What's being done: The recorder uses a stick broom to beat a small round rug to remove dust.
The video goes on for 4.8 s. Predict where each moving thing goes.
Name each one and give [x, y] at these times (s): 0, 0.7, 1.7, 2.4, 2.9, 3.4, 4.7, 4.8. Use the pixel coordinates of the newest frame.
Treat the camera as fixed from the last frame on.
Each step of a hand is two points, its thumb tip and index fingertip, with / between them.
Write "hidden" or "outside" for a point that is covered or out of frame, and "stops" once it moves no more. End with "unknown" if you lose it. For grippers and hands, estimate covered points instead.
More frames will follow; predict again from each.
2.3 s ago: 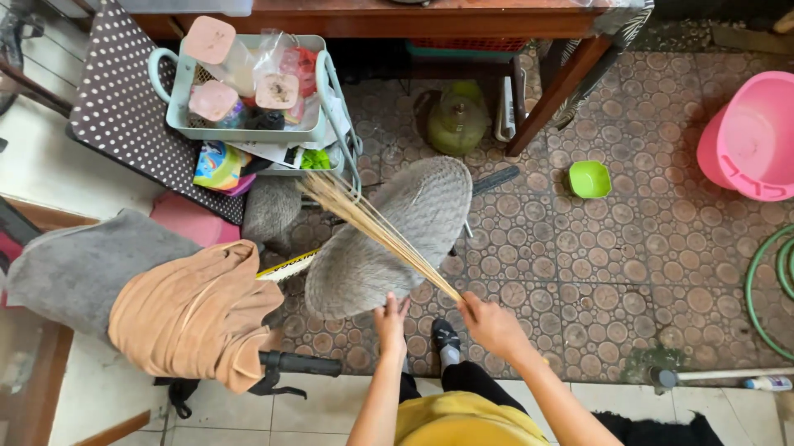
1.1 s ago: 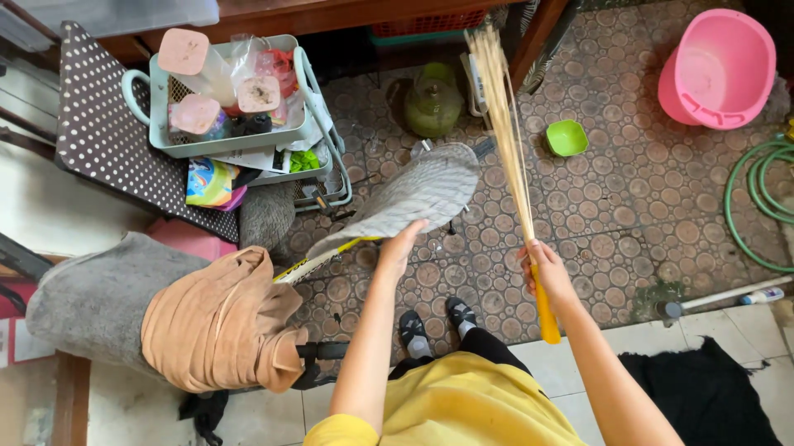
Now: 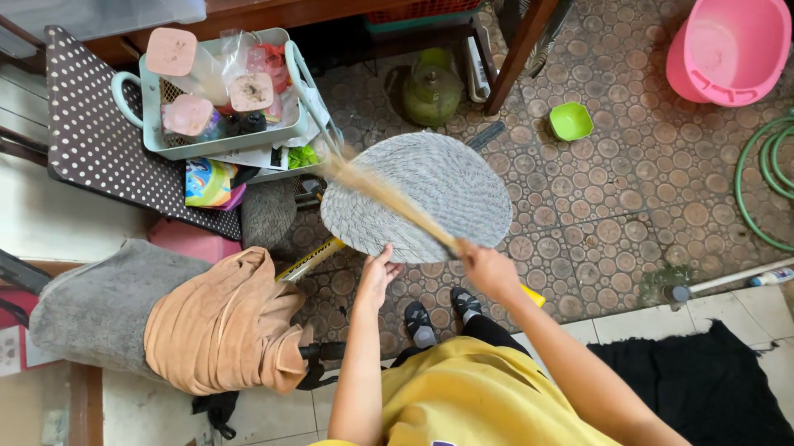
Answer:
gray woven round rug: [418, 198] [410, 204] [399, 213] [401, 212] [403, 212] [399, 203] [394, 211] [388, 213]
stick broom with yellow handle: [428, 224] [466, 218] [423, 214] [416, 242] [443, 200] [471, 197] [482, 190] [455, 193]
left hand: [390, 244]/[396, 245] [381, 251]/[383, 247] [365, 257]/[369, 256] [374, 258]/[379, 258] [376, 260]/[382, 261] [363, 247]/[369, 247] [360, 261]/[366, 259] [360, 260]/[366, 258]
right hand: [461, 257]/[456, 241] [497, 253]/[495, 239] [462, 256]/[459, 241] [459, 269]/[453, 255] [471, 236]/[470, 224] [494, 224]/[495, 215] [498, 228]/[500, 216] [479, 233]/[482, 217]

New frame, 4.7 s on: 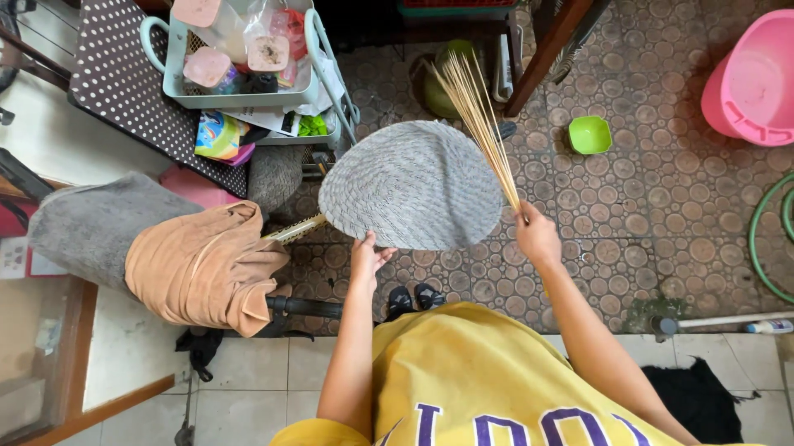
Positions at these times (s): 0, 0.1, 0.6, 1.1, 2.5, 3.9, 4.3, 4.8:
gray woven round rug: [411, 186] [404, 186] [414, 187] [416, 188] [407, 184] [390, 187] stops
stick broom with yellow handle: [504, 173] [475, 173] [495, 179] [463, 198] [486, 181] [477, 164] [458, 190] [409, 207]
right hand: [514, 214]/[518, 202] [494, 216]/[499, 201] [510, 218]/[513, 207] [492, 231]/[489, 219] [512, 214]/[512, 202] [499, 202]/[501, 190] [489, 216]/[484, 206] [446, 224]/[440, 213]

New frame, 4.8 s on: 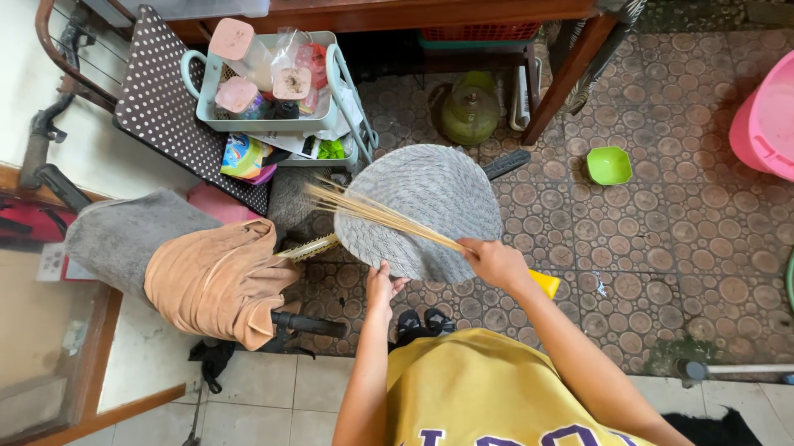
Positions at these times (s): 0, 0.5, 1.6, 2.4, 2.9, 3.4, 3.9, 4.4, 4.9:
gray woven round rug: [418, 212] [411, 213] [424, 216] [423, 216] [434, 220] [429, 220] [420, 214] [425, 214] [437, 214]
stick broom with yellow handle: [429, 234] [452, 211] [508, 216] [501, 211] [513, 224] [463, 238] [442, 237] [492, 201] [506, 198]
right hand: [464, 253]/[459, 241] [486, 250]/[481, 237] [532, 246]/[531, 233] [528, 247]/[527, 232] [540, 258]/[538, 246] [498, 269]/[496, 257] [479, 265]/[476, 250] [520, 243]/[519, 230] [528, 219]/[527, 214]

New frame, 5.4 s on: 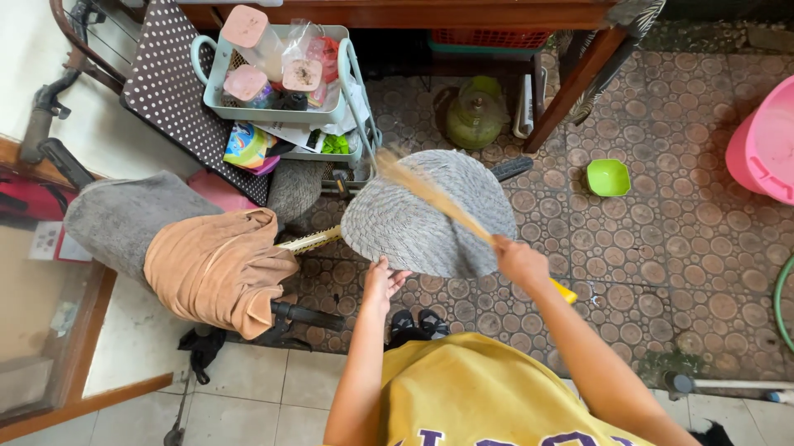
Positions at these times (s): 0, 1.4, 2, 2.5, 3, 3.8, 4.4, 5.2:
gray woven round rug: [428, 214] [439, 207] [444, 217] stops
stick broom with yellow handle: [470, 224] [459, 191] [406, 218] [522, 222] [508, 226] [522, 216] [529, 224] [509, 217]
left hand: [383, 256]/[391, 258] [405, 231]/[412, 231] [436, 250]/[437, 252] [429, 251]/[430, 252] [430, 253]/[431, 254] [428, 252]/[428, 254] stops
right hand: [494, 247]/[494, 238] [487, 244]/[500, 238] [451, 266]/[460, 257] [541, 252]/[548, 252] [533, 248]/[537, 247] [538, 246]/[546, 248] [550, 249]/[556, 251] [530, 247]/[537, 247]

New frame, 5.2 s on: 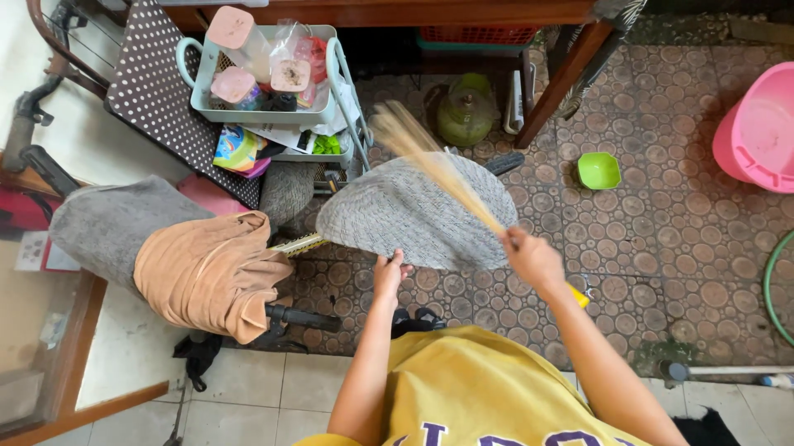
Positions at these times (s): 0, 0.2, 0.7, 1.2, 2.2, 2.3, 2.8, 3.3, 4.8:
gray woven round rug: [418, 213] [417, 207] [419, 213] [426, 206] [429, 200] [432, 201] [425, 194] [430, 198] [410, 190]
stick broom with yellow handle: [478, 208] [431, 242] [449, 224] [500, 212] [428, 241] [451, 233] [438, 235] [499, 206] [438, 225]
left hand: [399, 249]/[400, 251] [399, 246]/[398, 246] [404, 254]/[404, 259] [411, 252]/[409, 258] [409, 246]/[407, 254] [410, 248]/[408, 255] [407, 242]/[405, 251] [410, 240]/[410, 243] [404, 233]/[401, 235]
right hand: [501, 236]/[509, 235] [462, 263]/[469, 261] [475, 254]/[482, 252] [521, 240]/[528, 237] [466, 269]/[472, 270] [481, 264]/[486, 265] [472, 260]/[478, 259] [520, 244]/[526, 244] [473, 252]/[479, 251]

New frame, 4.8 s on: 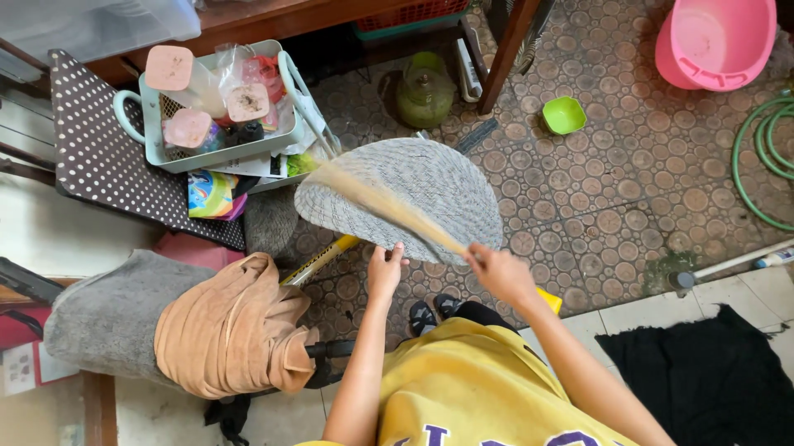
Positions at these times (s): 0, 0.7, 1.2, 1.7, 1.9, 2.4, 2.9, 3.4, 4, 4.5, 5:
gray woven round rug: [402, 199] [407, 198] [411, 206] [416, 206] [410, 202] [414, 206] [421, 209] [416, 207] [411, 200] [417, 214] [423, 217]
stick broom with yellow handle: [433, 232] [424, 237] [467, 214] [502, 213] [458, 218] [506, 209] [483, 227] [446, 242] [437, 242] [456, 234] [511, 219]
left hand: [401, 243]/[398, 245] [402, 242]/[401, 250] [406, 246]/[401, 255] [404, 244]/[402, 251] [402, 244]/[400, 256] [400, 246]/[400, 255] [405, 246]/[404, 255] stops
right hand: [471, 254]/[477, 253] [461, 264]/[468, 261] [494, 248]/[499, 246] [523, 244]/[531, 241] [485, 254]/[490, 252] [522, 247]/[526, 246] [506, 256]/[513, 253] [475, 271]/[479, 272] [477, 269]/[482, 270] [491, 272]/[495, 271] [533, 252]/[544, 248]

